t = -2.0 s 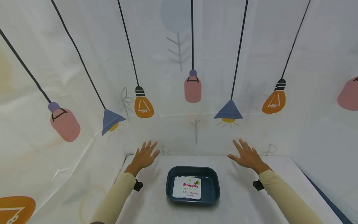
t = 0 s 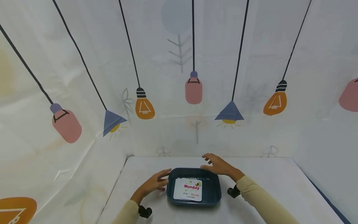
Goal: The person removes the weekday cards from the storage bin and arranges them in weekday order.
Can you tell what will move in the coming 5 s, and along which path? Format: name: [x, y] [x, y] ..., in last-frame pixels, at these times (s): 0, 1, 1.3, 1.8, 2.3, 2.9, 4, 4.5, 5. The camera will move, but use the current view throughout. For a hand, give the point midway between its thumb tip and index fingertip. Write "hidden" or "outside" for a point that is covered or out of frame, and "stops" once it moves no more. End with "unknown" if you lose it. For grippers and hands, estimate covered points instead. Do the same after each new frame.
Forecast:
white Monday card: [188, 190] [188, 190] [188, 190] [188, 190] [188, 190] [188, 190] [191, 191] [196, 185] [200, 175]
right hand: [202, 165] [196, 177] [195, 179] [193, 183] [193, 187] [195, 191] [193, 191] [193, 181] [203, 174]

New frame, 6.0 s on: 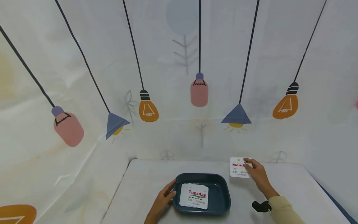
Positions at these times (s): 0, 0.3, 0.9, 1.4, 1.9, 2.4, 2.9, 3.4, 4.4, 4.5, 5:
right hand: [247, 164] [246, 167] [245, 170] [245, 172] [243, 175] [244, 176] [242, 174] [238, 170] [214, 172] [212, 172] [205, 181]

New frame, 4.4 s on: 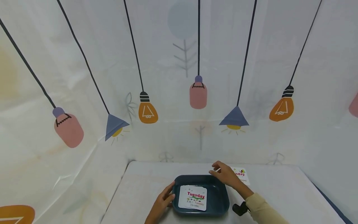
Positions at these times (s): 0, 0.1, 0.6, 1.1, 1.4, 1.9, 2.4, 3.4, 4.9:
white Tuesday card: [192, 198] [192, 198] [192, 198] [192, 198] [192, 198] [192, 198] [192, 198] [194, 198] [221, 182]
right hand: [212, 173] [210, 173] [204, 182] [199, 188] [197, 186] [197, 191] [197, 193] [196, 193] [221, 182]

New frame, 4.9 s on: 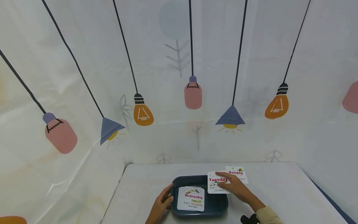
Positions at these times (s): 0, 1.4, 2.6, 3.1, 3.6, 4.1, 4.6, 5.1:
white Tuesday card: [219, 182] [256, 171] [255, 173] stops
right hand: [219, 182] [260, 174] [261, 177] [260, 179] [264, 177] [268, 177] [268, 175] [250, 171]

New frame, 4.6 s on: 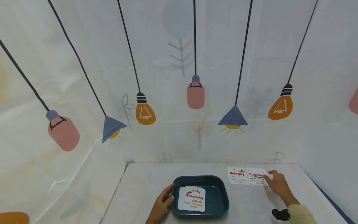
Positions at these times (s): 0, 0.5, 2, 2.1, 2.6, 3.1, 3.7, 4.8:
right hand: [270, 177] [251, 173] [204, 184] [201, 185] [195, 191] [193, 192] [193, 195] [191, 200]

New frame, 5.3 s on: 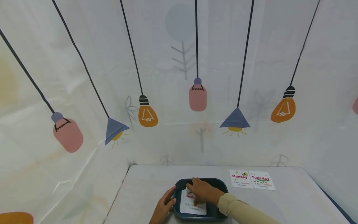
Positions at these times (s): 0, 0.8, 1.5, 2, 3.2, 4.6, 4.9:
white Wednesday card: [195, 202] [198, 201] [204, 190] [211, 187] [252, 179] [283, 179] [284, 180]
right hand: [191, 200] [192, 192] [206, 188] [213, 186] [256, 179] [290, 179] [293, 182]

